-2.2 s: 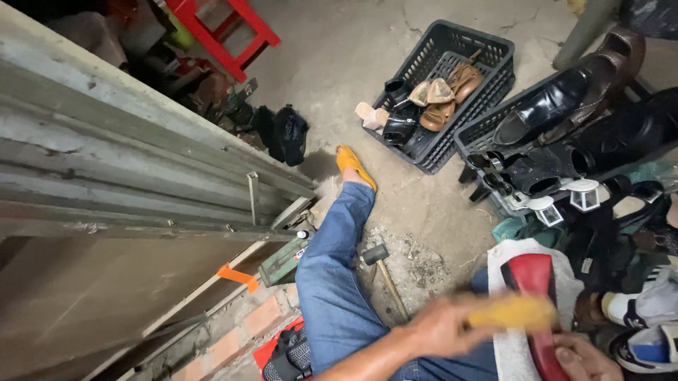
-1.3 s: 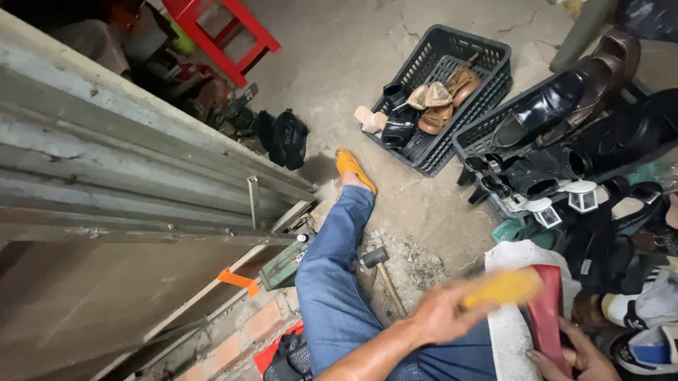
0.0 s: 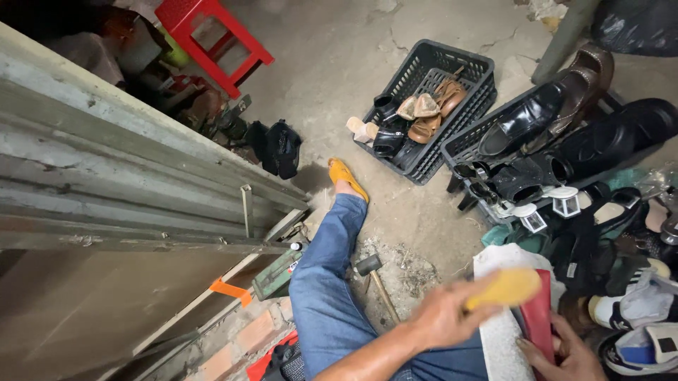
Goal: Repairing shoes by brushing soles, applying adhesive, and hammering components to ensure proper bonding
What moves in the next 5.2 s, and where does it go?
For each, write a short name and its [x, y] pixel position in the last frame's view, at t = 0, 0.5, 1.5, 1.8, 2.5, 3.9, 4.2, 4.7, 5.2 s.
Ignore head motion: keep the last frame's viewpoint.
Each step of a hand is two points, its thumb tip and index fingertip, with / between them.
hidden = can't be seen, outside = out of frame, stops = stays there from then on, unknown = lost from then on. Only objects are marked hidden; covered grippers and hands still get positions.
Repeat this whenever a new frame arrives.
yellow wooden shoe brush: [506, 289] [506, 292] [486, 278] [491, 282] [487, 280] [493, 278] [493, 281] [504, 291] [475, 280]
red pointed flat shoe: [537, 315] [535, 319] [528, 314] [534, 315] [531, 322] [536, 329] [537, 331] [543, 336] [549, 284]
left hand: [495, 310]/[496, 268] [495, 315]/[500, 274] [487, 308]/[489, 268] [490, 312]/[493, 268] [485, 299]/[479, 258] [491, 306]/[489, 264] [494, 307]/[490, 265] [494, 315]/[497, 273] [474, 301]/[472, 268]
right hand: [523, 345]/[530, 312] [517, 333]/[526, 303] [510, 329]/[522, 308] [514, 324]/[524, 296] [512, 325]/[521, 298] [512, 321]/[518, 304] [513, 322]/[520, 303] [515, 327]/[526, 303] [484, 317]/[495, 312]

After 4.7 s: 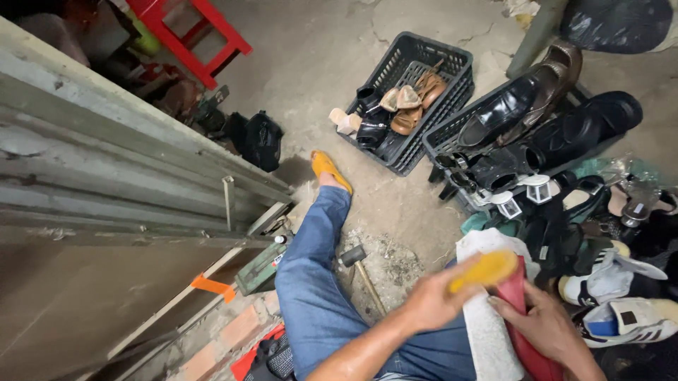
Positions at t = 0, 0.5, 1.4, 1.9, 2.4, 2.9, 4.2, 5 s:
yellow wooden shoe brush: [486, 271] [459, 262] [460, 273] [472, 273] [478, 302] [501, 279] [493, 276] [498, 279]
red pointed flat shoe: [519, 312] [525, 264] [495, 256] [500, 264] [507, 279] [491, 261] stops
left hand: [478, 294]/[479, 254] [458, 282]/[456, 251] [458, 290]/[451, 261] [468, 289]/[461, 258] [473, 318]/[475, 281] [483, 292]/[491, 253] [478, 287]/[489, 252] [481, 291]/[494, 254]
right hand: [494, 306]/[503, 282] [467, 297]/[477, 292] [469, 296]/[487, 251] [498, 292]/[494, 263] [509, 307]/[506, 274] [497, 320]/[479, 289] stops

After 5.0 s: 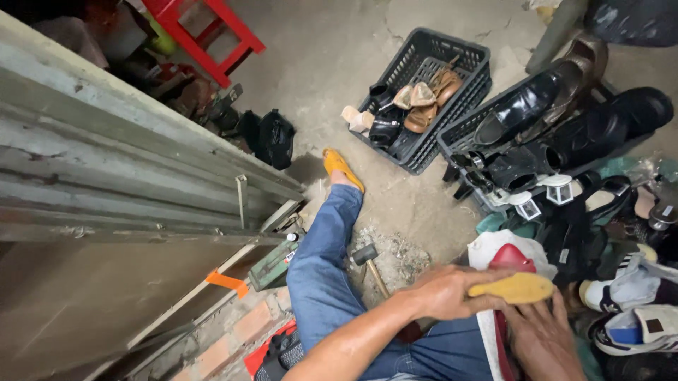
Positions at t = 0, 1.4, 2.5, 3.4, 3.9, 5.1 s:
yellow wooden shoe brush: [515, 289] [505, 290] [513, 287] [483, 307] [477, 297] [442, 266]
red pointed flat shoe: [509, 266] [514, 269] [508, 315] [513, 315] [505, 294] [456, 267]
left hand: [496, 300]/[511, 263] [489, 302]/[500, 265] [499, 303]/[507, 271] [487, 338]/[478, 288] [470, 327]/[473, 271] [444, 288]/[437, 261]
right hand: [513, 328]/[495, 293] [513, 330]/[500, 297] [510, 327]/[494, 296] [534, 345]/[544, 314] [527, 314]/[521, 281] [477, 266]/[462, 251]

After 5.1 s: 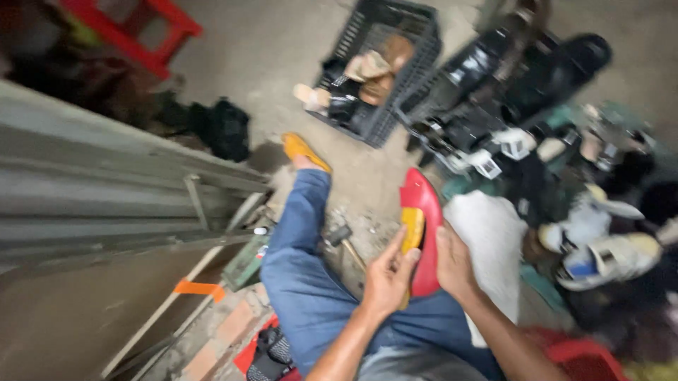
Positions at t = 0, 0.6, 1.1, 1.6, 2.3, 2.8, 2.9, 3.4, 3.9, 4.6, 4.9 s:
yellow wooden shoe brush: [411, 233] [430, 242] [432, 261] [420, 243] [429, 238] [445, 240] [437, 220] [481, 252] [483, 257] [487, 260] [468, 232]
red pointed flat shoe: [425, 231] [443, 207] [455, 194] [458, 216] [457, 218] [475, 238] [475, 237] [489, 234] [488, 239] [489, 239] [498, 252]
left hand: [414, 254]/[405, 228] [420, 277]/[420, 248] [413, 290]/[422, 268] [400, 267]/[409, 260] [409, 273]/[419, 256] [431, 269]/[435, 245] [428, 258]/[432, 241] [454, 281]/[463, 256] [467, 280]/[466, 240] [470, 281]/[476, 246] [452, 253]/[453, 238]
right hand: [444, 227]/[428, 214] [463, 214]/[449, 202] [486, 198]/[467, 175] [473, 202]/[464, 191] [478, 210]/[468, 192] [476, 252]/[493, 212] [481, 263]/[500, 226] [529, 260]/[523, 246] [550, 259]/[519, 244] [543, 257]/[532, 248] [551, 272]/[533, 259]

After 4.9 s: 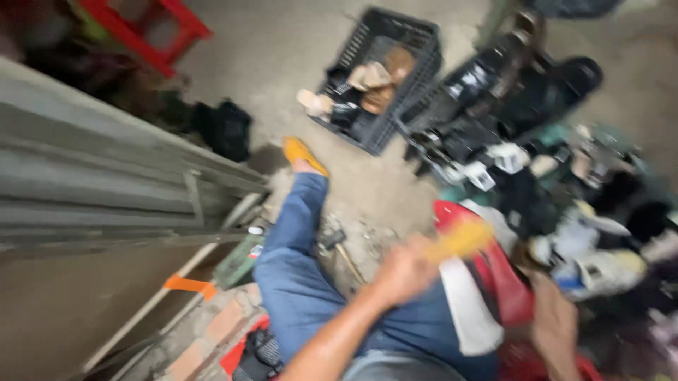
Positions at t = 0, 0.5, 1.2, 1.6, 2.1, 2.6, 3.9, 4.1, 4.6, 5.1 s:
yellow wooden shoe brush: [460, 240] [442, 211] [459, 289] [392, 323] [182, 350] [253, 340] [276, 296] stops
red pointed flat shoe: [487, 262] [493, 260] [476, 246] [369, 250] [216, 346] [243, 347] [248, 338] stops
left hand: [444, 260]/[445, 246] [438, 237]/[436, 208] [455, 312]/[448, 273] [389, 344]/[383, 305] [210, 361]/[204, 368] [270, 343]/[261, 341] [286, 306]/[299, 335] [295, 337]/[297, 331] [263, 267]/[270, 286] [368, 243]/[360, 246]
right hand: [537, 284]/[521, 271] [543, 275]/[518, 279] [498, 288]/[478, 278] [392, 292]/[378, 278] [434, 253]/[431, 238] [443, 295]/[438, 277] [368, 180]/[374, 174] [372, 116]/[387, 116] unknown

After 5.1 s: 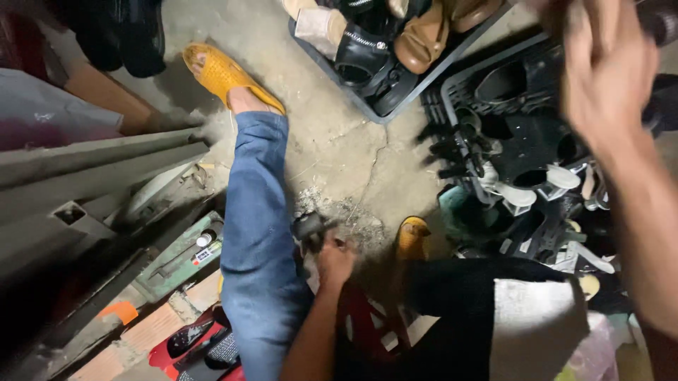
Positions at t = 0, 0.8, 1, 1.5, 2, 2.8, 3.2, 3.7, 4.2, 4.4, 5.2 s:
rubber mallet with wooden handle: [315, 233] [310, 235] [310, 225] [423, 320] [499, 356] outside outside outside outside outside outside
beige patent heeled shoe: hidden [551, 260] [579, 272] [521, 343] outside [564, 366] [563, 351] [549, 344] [541, 339] [533, 337] [567, 337]
left hand: [350, 239]/[336, 236] [316, 232]/[299, 243] [318, 232]/[317, 240] [430, 322]/[442, 295] [510, 363]/[499, 338] outside outside outside outside outside outside
right hand: [578, 23]/[586, 39] [594, 324]/[579, 295] [618, 330]/[588, 282] outside/[566, 380] outside outside/[601, 362] outside/[596, 351] [561, 366]/[558, 344] [543, 363]/[549, 346] [553, 359]/[551, 348] [609, 361]/[573, 363]

